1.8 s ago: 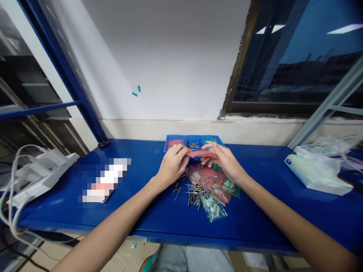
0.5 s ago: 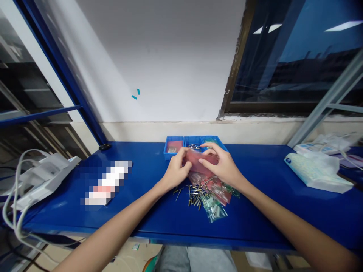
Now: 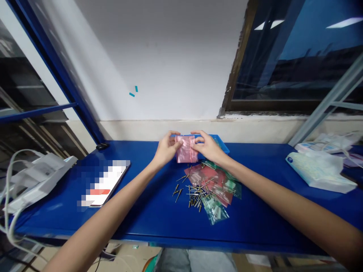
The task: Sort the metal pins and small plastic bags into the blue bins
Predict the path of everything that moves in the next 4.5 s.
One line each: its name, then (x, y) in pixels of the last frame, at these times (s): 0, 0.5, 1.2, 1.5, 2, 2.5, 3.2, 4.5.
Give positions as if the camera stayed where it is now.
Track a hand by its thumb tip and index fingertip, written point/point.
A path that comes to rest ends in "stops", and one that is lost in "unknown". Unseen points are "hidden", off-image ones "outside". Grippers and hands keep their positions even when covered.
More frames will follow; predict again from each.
pink plastic bag: (187, 149) (176, 146) stops
left hand: (182, 142)/(181, 135) (173, 141)/(172, 139) (168, 147)/(171, 146) (167, 148)/(172, 146) (169, 145)/(172, 140) (186, 157)/(189, 156) (187, 152)/(190, 152) (186, 164)/(188, 169)
right hand: (191, 145)/(190, 134) (177, 143)/(178, 140) (178, 146)/(178, 144) (179, 150)/(178, 145) (179, 145)/(179, 141) (207, 158)/(204, 158) (209, 153)/(205, 153) (201, 166)/(198, 169)

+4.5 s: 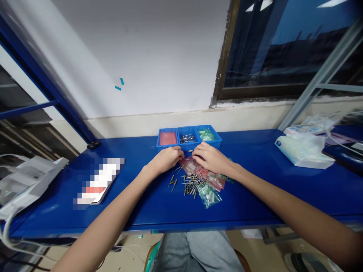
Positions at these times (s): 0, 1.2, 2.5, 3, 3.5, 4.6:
left hand: (180, 156)/(183, 160) (188, 155)/(190, 156) (189, 151)/(193, 145) (190, 152)/(192, 152) (189, 152)/(191, 150) (185, 152)/(192, 148)
right hand: (195, 156)/(192, 160) (193, 151)/(192, 155) (194, 153)/(193, 157) (195, 151)/(194, 155) (193, 153)/(191, 152) (199, 143)/(196, 145)

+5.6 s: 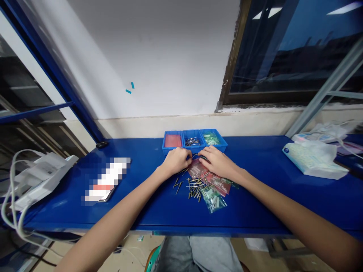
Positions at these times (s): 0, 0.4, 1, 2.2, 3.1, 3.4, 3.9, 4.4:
metal pin: hidden hidden (197, 155) (197, 153) (198, 153) (197, 154) (198, 152) (194, 139)
left hand: (189, 159)/(190, 159) (194, 158)/(194, 156) (196, 154)/(195, 154) (197, 156)/(198, 155) (196, 154)/(202, 151) (196, 155)/(197, 153) (199, 152)/(198, 150) (189, 149)/(189, 147)
right hand: (201, 158)/(198, 157) (200, 158)/(198, 160) (199, 155)/(199, 158) (200, 155)/(200, 158) (199, 155)/(202, 161) (198, 154)/(199, 161) (201, 153)/(197, 155) (198, 141)/(195, 139)

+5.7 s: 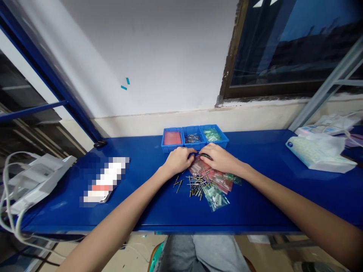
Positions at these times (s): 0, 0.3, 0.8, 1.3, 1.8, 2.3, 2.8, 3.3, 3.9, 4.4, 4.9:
metal pin: hidden hidden hidden hidden (197, 150) (198, 150) (198, 150) (199, 149) (199, 147) (195, 139) hidden
left hand: (192, 155)/(197, 153) (190, 154)/(198, 151) (192, 156)/(192, 157) (193, 148)/(197, 143) (195, 148)/(196, 148) (199, 154)/(198, 154) (200, 148)/(198, 148) (197, 150)/(198, 148) (198, 150)/(201, 145) (188, 141)/(190, 136) (187, 146)/(192, 142)
right hand: (201, 157)/(197, 158) (201, 157)/(198, 159) (201, 157)/(198, 159) (198, 156)/(196, 157) (201, 151)/(200, 155) (201, 151)/(201, 154) (200, 153)/(198, 154) (202, 150)/(201, 154) (198, 152)/(197, 151) (201, 139)/(198, 142) (206, 153)/(204, 152)

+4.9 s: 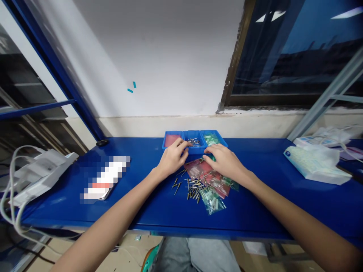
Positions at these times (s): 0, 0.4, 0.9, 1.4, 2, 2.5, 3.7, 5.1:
small green plastic bag: (208, 159) (207, 160) (207, 159) (207, 146) (196, 149) (202, 153) (199, 147) (213, 138)
left hand: (187, 149)/(192, 146) (191, 156)/(196, 155) (191, 156)/(196, 156) (194, 156)/(199, 148) (194, 151)/(194, 150) (201, 160)/(201, 150) (193, 152)/(199, 145) (206, 134)/(209, 131)
right hand: (205, 157)/(203, 156) (208, 162)/(203, 160) (209, 157)/(207, 161) (210, 144)/(211, 145) (201, 148)/(200, 150) (203, 148)/(209, 155) (205, 147)/(202, 143) (215, 132)/(213, 130)

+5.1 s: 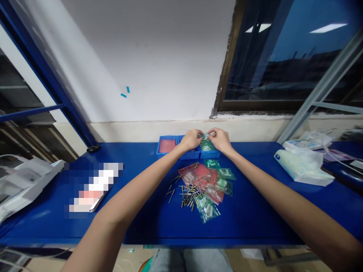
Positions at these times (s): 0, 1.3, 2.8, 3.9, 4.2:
small green plastic bag: (212, 163) hidden (210, 165) (197, 158) (197, 159)
left hand: (200, 138)/(203, 135) (182, 159)/(187, 156) (187, 165)/(190, 165) (189, 162)/(194, 154) (188, 159)/(192, 153)
right hand: (208, 136)/(207, 134) (193, 165)/(188, 167) (210, 168)/(205, 166) (202, 152)/(201, 148) (202, 151)/(198, 149)

